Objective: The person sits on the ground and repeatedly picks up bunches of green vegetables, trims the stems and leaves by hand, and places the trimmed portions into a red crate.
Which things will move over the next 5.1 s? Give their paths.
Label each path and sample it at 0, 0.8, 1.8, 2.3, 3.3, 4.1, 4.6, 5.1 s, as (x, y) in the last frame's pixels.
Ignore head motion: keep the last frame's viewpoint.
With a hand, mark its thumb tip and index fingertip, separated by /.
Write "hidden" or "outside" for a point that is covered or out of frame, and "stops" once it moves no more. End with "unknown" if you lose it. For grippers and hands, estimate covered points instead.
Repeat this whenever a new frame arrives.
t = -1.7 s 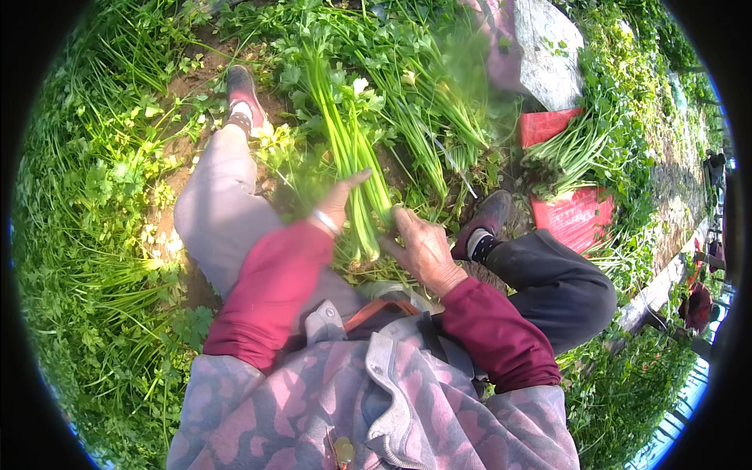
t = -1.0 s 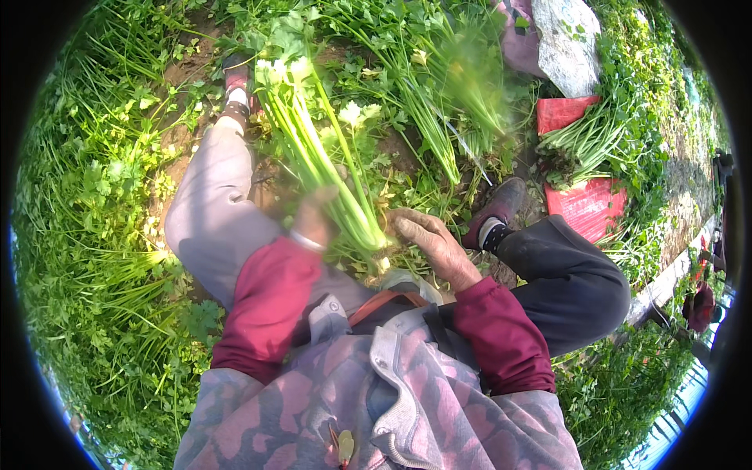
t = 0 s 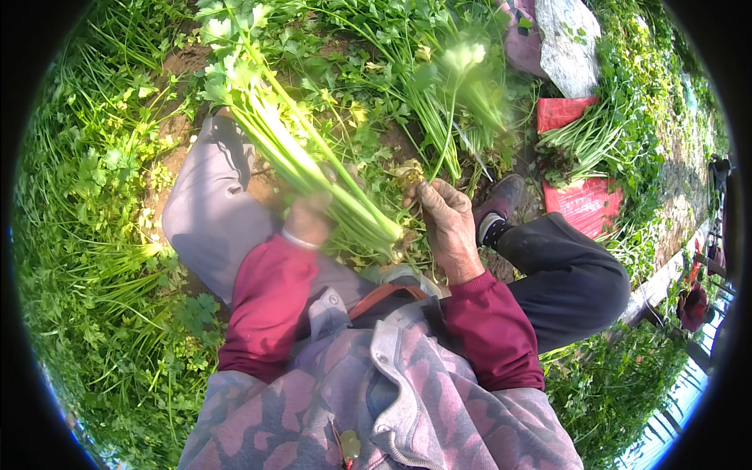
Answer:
thick celery bunch: (303, 153) (343, 145) (360, 171) (607, 153) (603, 262) hidden hidden hidden
leafy celery bunch: (430, 117) (430, 117) (430, 117) (430, 117) (430, 117) (408, 106) (387, 129) (390, 133)
thin grey metal blade: (472, 150) (472, 150) (472, 150) (472, 150) (472, 150) (472, 150) (408, 195) (339, 101)
left hand: (327, 194)/(331, 174) (359, 170)/(375, 160) (302, 131)/(356, 107) unknown
right hand: (423, 188)/(409, 193) (386, 208)/(388, 208) (428, 303)/(414, 283) (558, 367)/(584, 332) (612, 273)/(609, 278) (425, 167)/(420, 164) (416, 205)/(431, 178) (415, 206)/(430, 177)

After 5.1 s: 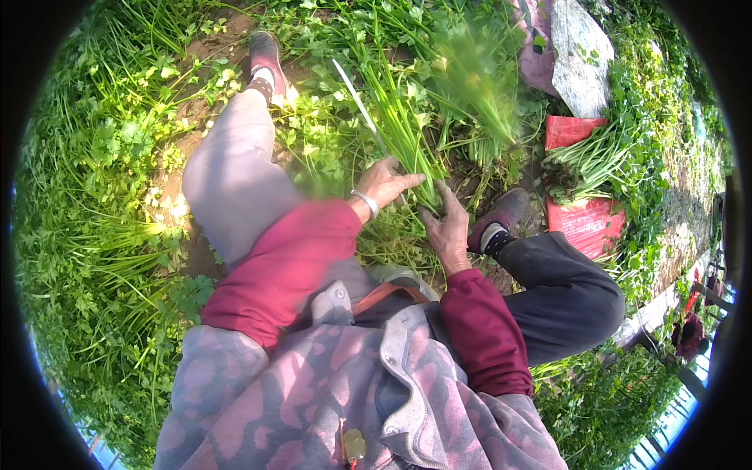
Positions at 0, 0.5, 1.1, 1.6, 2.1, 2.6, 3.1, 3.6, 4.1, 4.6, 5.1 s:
leafy celery bunch: (402, 135) (397, 139) (399, 126) (393, 127) (376, 142) (374, 140) (372, 149) (376, 153) (414, 182) (335, 147) (421, 168)
thin grey metal blade: (356, 100) (343, 123) (332, 115) hidden hidden hidden hidden hidden hidden hidden hidden
left hand: (419, 174)/(406, 169) (400, 181)/(395, 171) (381, 182)/(362, 172) (419, 170)/(417, 165) (404, 182)/(404, 173) (406, 187)/(404, 179) (409, 193)/(405, 184) (397, 185)/(395, 181) (362, 62)/(407, 70) outside (367, 118)/(412, 125)
right hand: (420, 208)/(437, 181) (430, 192)/(426, 186) (420, 205)/(429, 182) (418, 204)/(425, 198) (423, 197)/(408, 198) (413, 194)/(422, 185) (426, 188)/(434, 186) (414, 210)/(423, 190) (447, 300)/(439, 273) (433, 285)/(440, 262) (453, 270)/(457, 235)

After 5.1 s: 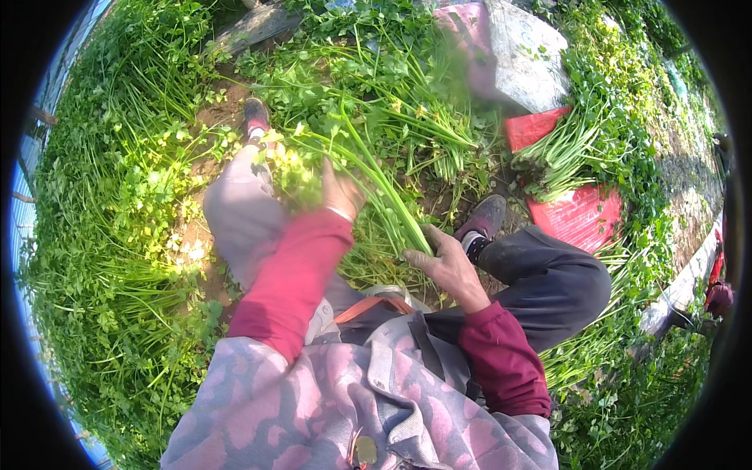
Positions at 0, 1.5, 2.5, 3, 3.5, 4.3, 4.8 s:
leafy celery bunch: (374, 182) (356, 177) (346, 194) (350, 187) (331, 183) (311, 166) (370, 154)
left hand: (325, 150)/(365, 152) (377, 189)/(378, 184) (357, 192)/(364, 195) (360, 203)/(369, 201) (355, 201)/(357, 186) (335, 175)/(339, 170) (297, 119)/(326, 113)
right hand: (402, 255)/(410, 230) (393, 215)/(394, 225) (383, 218)/(395, 207) (382, 237)/(379, 235) (400, 224)/(401, 222) (388, 221)/(396, 214) (462, 233)/(460, 180)

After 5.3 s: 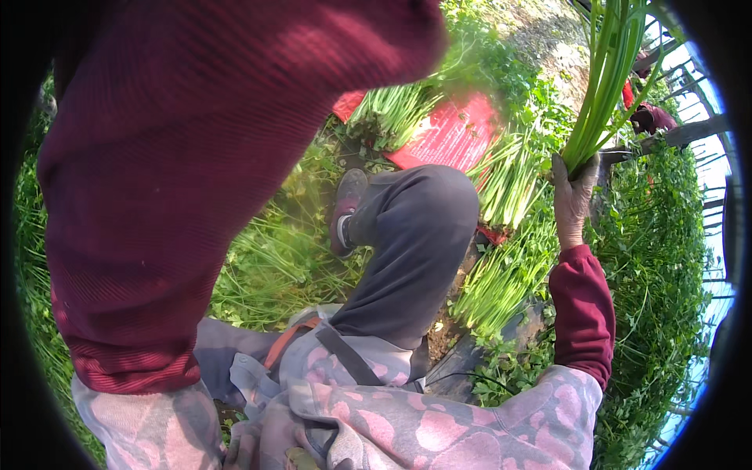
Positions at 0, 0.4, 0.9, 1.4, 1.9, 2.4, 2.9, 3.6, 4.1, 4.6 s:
leafy celery bunch: (609, 76) (547, 142) (492, 158) hidden hidden hidden hidden hidden hidden hidden
thin celery bunch: hidden hidden (275, 256) (262, 237) (228, 234) (228, 249) (217, 274) (191, 282) stops
left hand: outside (315, 91)/(306, 83) (257, 253)/(253, 251) (282, 251)/(282, 254) (255, 239)/(256, 234) (227, 261)/(234, 264) (236, 266)/(235, 264) (217, 276)/(210, 274) (214, 280)/(211, 274) (222, 281)/(217, 276)
right hand: (554, 156)/(580, 138) (526, 198)/(538, 201) (499, 134)/(499, 136) (289, 260)/(294, 245) (277, 267)/(276, 263) (274, 269)/(271, 265) (264, 273)/(262, 258) (290, 244)/(281, 224) (274, 258)/(281, 273) (265, 247)/(263, 257)

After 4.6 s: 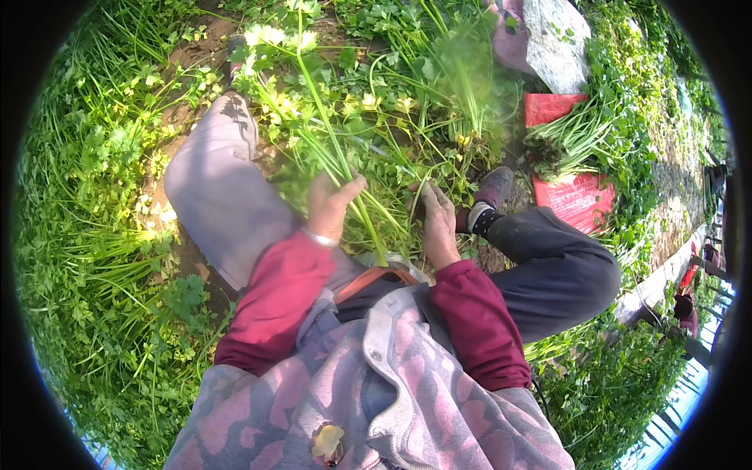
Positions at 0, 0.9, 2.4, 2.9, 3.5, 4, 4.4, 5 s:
thin celery bunch: (329, 159) (286, 106) (527, 354) hidden hidden hidden hidden hidden
slender long-stalked celery bunch: (468, 92) (468, 92) (468, 92) (468, 92) (447, 72) (379, 115) (376, 113) (361, 122)
left hand: (359, 181)/(354, 172) (337, 109)/(343, 153) (498, 160)/(496, 149) (353, 98)/(350, 95) (391, 114)/(389, 110) (407, 134)/(394, 140) (400, 141)/(390, 147) (387, 140)/(382, 150)
right hand: (428, 184)/(412, 189) (401, 212)/(387, 224) (495, 369)/(497, 371) (616, 205)/(611, 201) (453, 137)/(455, 135) (393, 193)/(399, 183) (391, 188)/(396, 183) (395, 195)/(401, 186)

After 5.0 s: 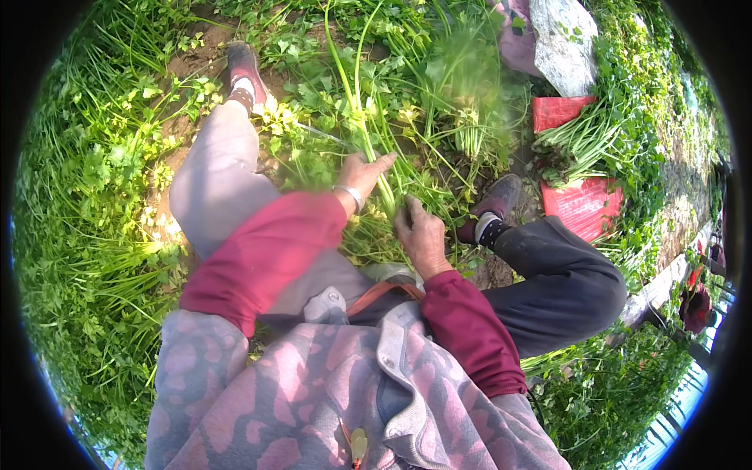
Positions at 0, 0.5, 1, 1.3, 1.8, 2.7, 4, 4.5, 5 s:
slender long-stalked celery bunch: (364, 135) (356, 147) (338, 148) (371, 136) (365, 146) (108, 230) (364, 151) (355, 130) (430, 126)
left hand: (392, 153)/(387, 163) (372, 141)/(375, 144) (342, 151)/(349, 156) (365, 159)/(367, 161) (386, 139)/(392, 135) (97, 41)/(110, 17) (392, 147)/(390, 149) (384, 140)/(385, 137) (370, 14)/(377, 17)
right hand: (401, 210)/(407, 200) (435, 195)/(435, 194) (402, 227)/(412, 215) (392, 205)/(381, 206) (381, 253)/(371, 245) (391, 217)/(393, 212) (423, 202)/(420, 189) (400, 214)/(407, 187) (498, 226)/(508, 188)

